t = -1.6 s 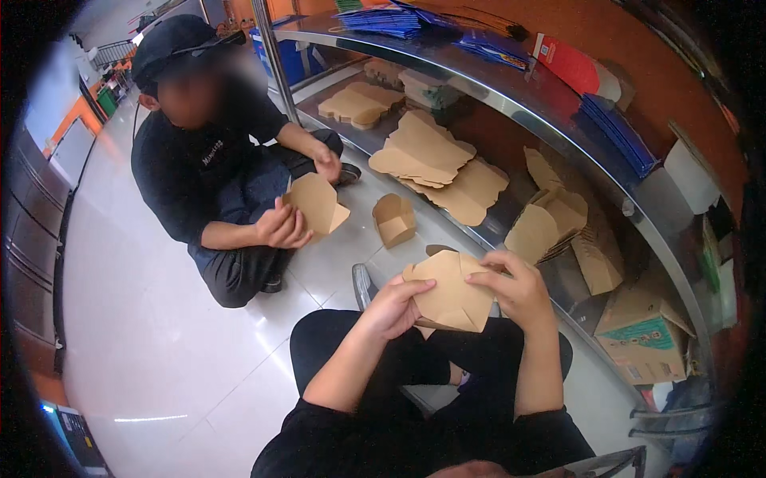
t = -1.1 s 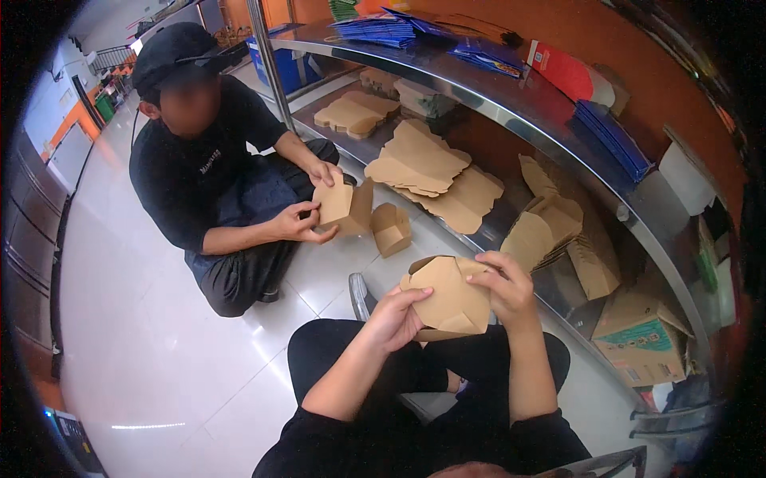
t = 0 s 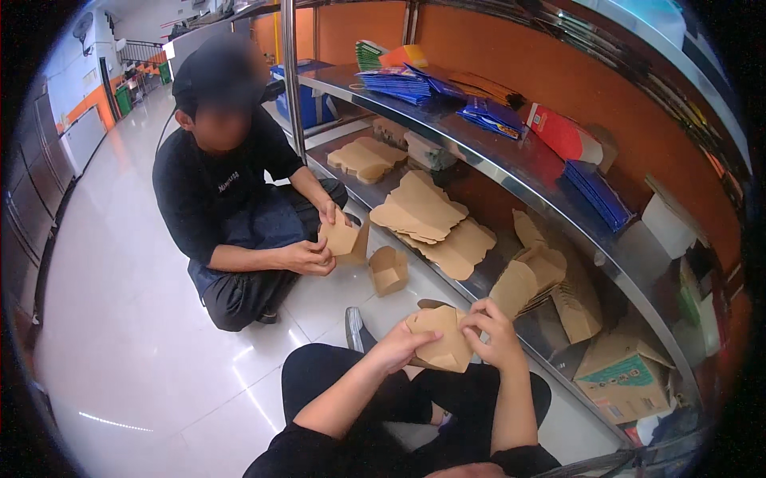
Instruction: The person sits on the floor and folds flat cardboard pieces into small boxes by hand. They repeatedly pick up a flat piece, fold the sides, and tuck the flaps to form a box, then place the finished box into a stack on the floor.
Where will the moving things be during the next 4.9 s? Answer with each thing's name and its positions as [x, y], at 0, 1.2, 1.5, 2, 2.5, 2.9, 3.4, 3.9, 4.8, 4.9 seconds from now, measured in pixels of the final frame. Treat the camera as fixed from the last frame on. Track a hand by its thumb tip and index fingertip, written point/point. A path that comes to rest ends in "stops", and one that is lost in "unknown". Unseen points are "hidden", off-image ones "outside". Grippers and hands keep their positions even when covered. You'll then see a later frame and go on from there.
folded brown cardboard box: [440, 337] [437, 337] [427, 327] [427, 334] [435, 331] [437, 327] [443, 335] [434, 329] [450, 329] [451, 330]
left hand: [439, 332]/[443, 315] [433, 327]/[436, 308] [422, 322]/[425, 304] [428, 325]/[426, 306] [435, 323]/[436, 308] [442, 331]/[446, 317] [442, 342]/[447, 331] [436, 337]/[441, 323] [432, 376]/[413, 303] [431, 375]/[409, 298]
right hand: [469, 331]/[466, 325] [466, 324]/[461, 320] [461, 326]/[454, 318] [457, 329]/[449, 320] [463, 325]/[461, 312] [482, 316]/[468, 282] [482, 346]/[469, 294] [448, 351]/[463, 302] [453, 380]/[458, 328] [453, 380]/[460, 330]

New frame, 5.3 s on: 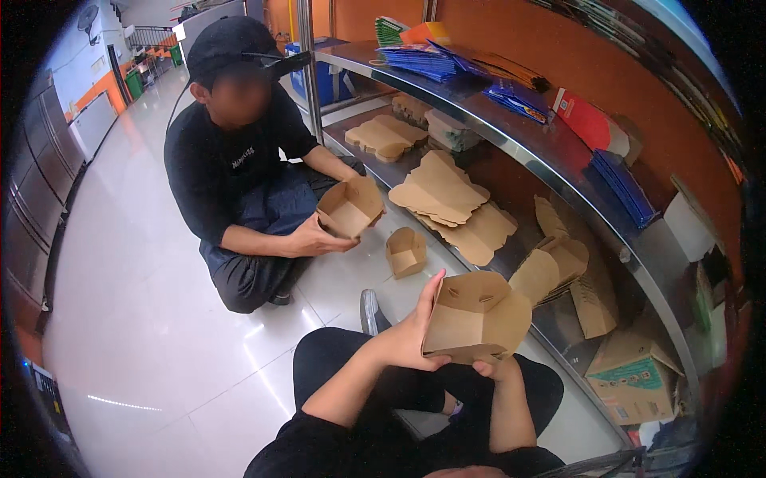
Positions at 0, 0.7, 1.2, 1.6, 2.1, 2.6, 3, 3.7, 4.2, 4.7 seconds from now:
folded brown cardboard box: [472, 318] [535, 329] [616, 350] [582, 327] [553, 279] [602, 294] [598, 265] [538, 278] [529, 293] [487, 305]
stack of nested cardboard boxes: [551, 271] [551, 271] [554, 270] [530, 263] [477, 280] [484, 285] [493, 288] [501, 338] [501, 344] [473, 349]
left hand: [448, 361]/[439, 270] [473, 369]/[475, 282] [536, 310]/[517, 259] [518, 302]/[487, 251] [465, 311]/[448, 267] [463, 309]/[452, 280] [474, 328]/[449, 267] [470, 360]/[480, 297] [471, 363]/[479, 296] [463, 338]/[453, 279]
right hand: [469, 369]/[469, 332] [528, 363]/[548, 320] [585, 375]/[593, 341] [597, 380]/[585, 330] [546, 326]/[554, 296] [602, 344]/[601, 300] [605, 310]/[597, 279] [540, 309]/[573, 272] [524, 343]/[545, 290] [490, 360]/[508, 299]

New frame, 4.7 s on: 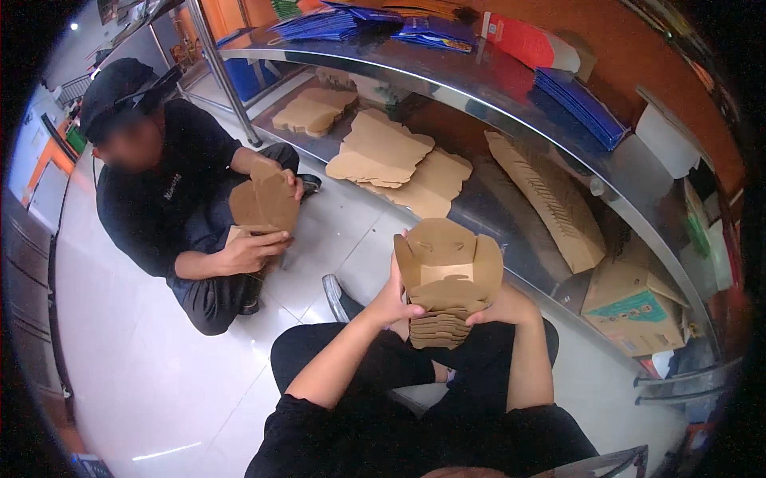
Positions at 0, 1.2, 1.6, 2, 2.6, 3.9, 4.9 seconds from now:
folded brown cardboard box: [448, 268] [424, 272] [410, 276] [418, 274] [426, 274] [509, 192] [498, 170]
stack of nested cardboard boxes: [439, 323] [433, 325] [429, 326] [430, 322] [425, 320] [484, 223] [470, 197]
left hand: [427, 311]/[406, 246] [401, 312]/[402, 279] [390, 316]/[395, 282] [398, 313]/[401, 268] [409, 298]/[408, 245] [379, 262]/[378, 215] [388, 244]/[402, 225]
right hand: [464, 328]/[473, 254] [457, 316]/[482, 245] [451, 323]/[470, 264] [449, 318]/[479, 241] [453, 313]/[441, 254] [484, 244]/[510, 208] [537, 294]/[423, 184]

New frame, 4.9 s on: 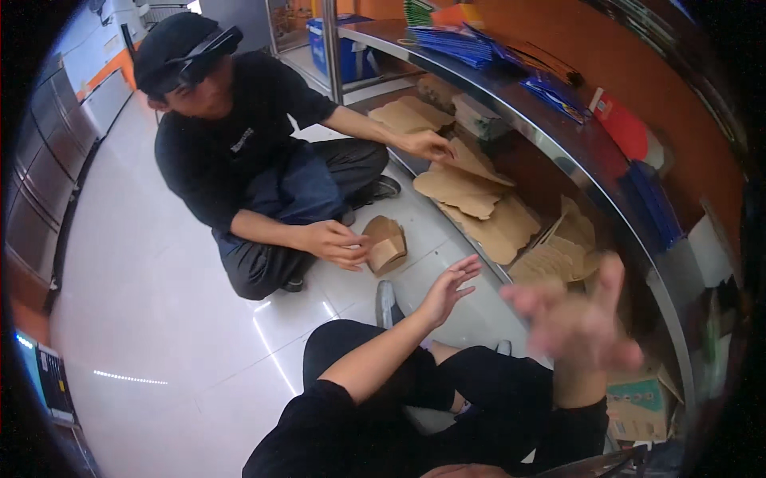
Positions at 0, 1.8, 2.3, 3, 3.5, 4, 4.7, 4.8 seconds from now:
die-cut brown cardboard blank: hidden [502, 168] [473, 270] [481, 254] [500, 261] [510, 260] stops
left hand: [465, 274]/[479, 259] [447, 260]/[452, 259] [408, 243]/[437, 234] [424, 253]/[440, 245] [453, 295]/[422, 221] [464, 294]/[450, 256] [464, 293]/[453, 263] [462, 285]/[427, 232]
right hand: [627, 353]/[598, 259] [516, 206]/[511, 199] [525, 302]/[515, 304] [504, 317]/[515, 298] [520, 304]/[524, 302] [518, 310]/[529, 305] [524, 307]/[531, 306] [529, 305]/[535, 304]

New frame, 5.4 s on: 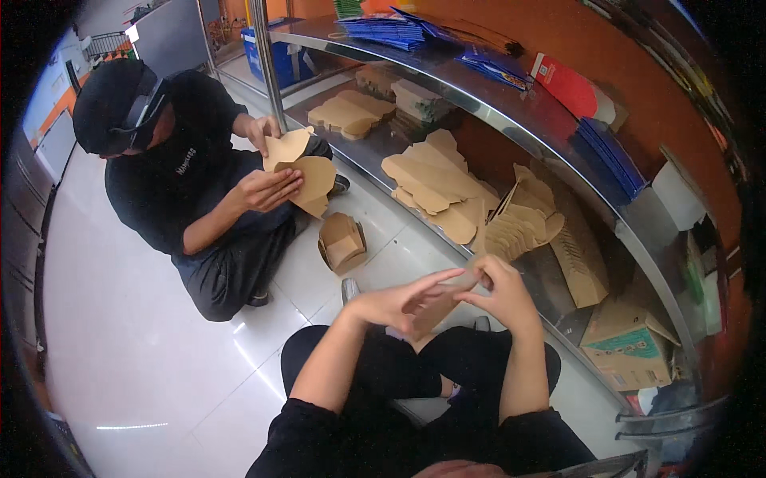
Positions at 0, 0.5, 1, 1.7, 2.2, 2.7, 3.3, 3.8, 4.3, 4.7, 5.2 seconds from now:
die-cut brown cardboard blank: [445, 301] [468, 270] [466, 272] [464, 284] [468, 279] [482, 292] [453, 290] [455, 294] [458, 283] [452, 293] [438, 275]
left hand: [425, 324]/[455, 264] [426, 306]/[446, 268] [433, 287]/[444, 275] [419, 280]/[428, 257] [420, 264]/[422, 238] [437, 282]/[446, 259] [441, 296]/[454, 274] [437, 290]/[444, 277] [433, 285]/[435, 249] [417, 272]/[413, 230] [397, 259]/[430, 255]
right hand: [460, 299]/[480, 269] [448, 281]/[465, 237] [446, 281]/[466, 243] [528, 267]/[523, 260] [547, 277]/[535, 264] [538, 278]/[527, 256] [450, 300]/[472, 253] [446, 286]/[452, 256] [455, 280]/[456, 264] [487, 269]/[488, 262] [476, 303]/[473, 301]

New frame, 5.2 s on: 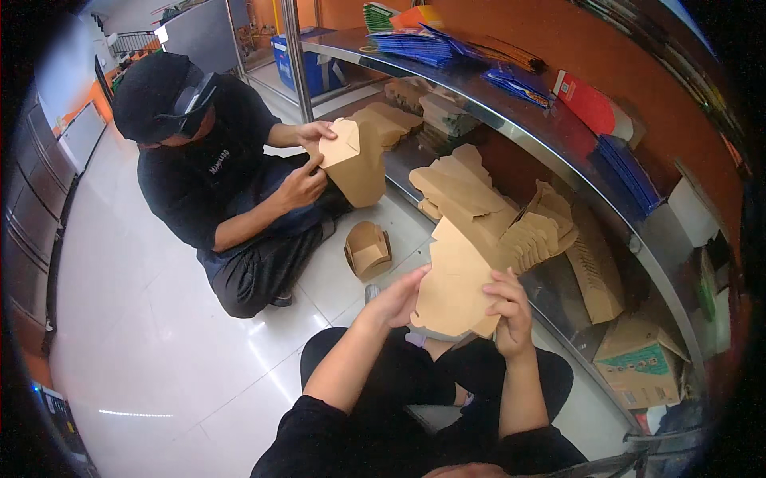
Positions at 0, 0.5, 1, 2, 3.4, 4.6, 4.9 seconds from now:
die-cut brown cardboard blank: [460, 282] [460, 265] [457, 266] [457, 277] [438, 274] [455, 295] [465, 290]
left hand: [421, 265]/[453, 263] [447, 277]/[452, 259] [454, 281]/[453, 263] [451, 282]/[455, 269] [438, 272]/[445, 264] [460, 310]/[459, 295] [472, 310]/[462, 301]
right hand: [494, 310]/[491, 308] [479, 285]/[495, 281] [477, 288]/[497, 280] [495, 283]/[496, 282] [463, 284]/[483, 246] [461, 300]/[466, 256] [470, 299]/[476, 262]

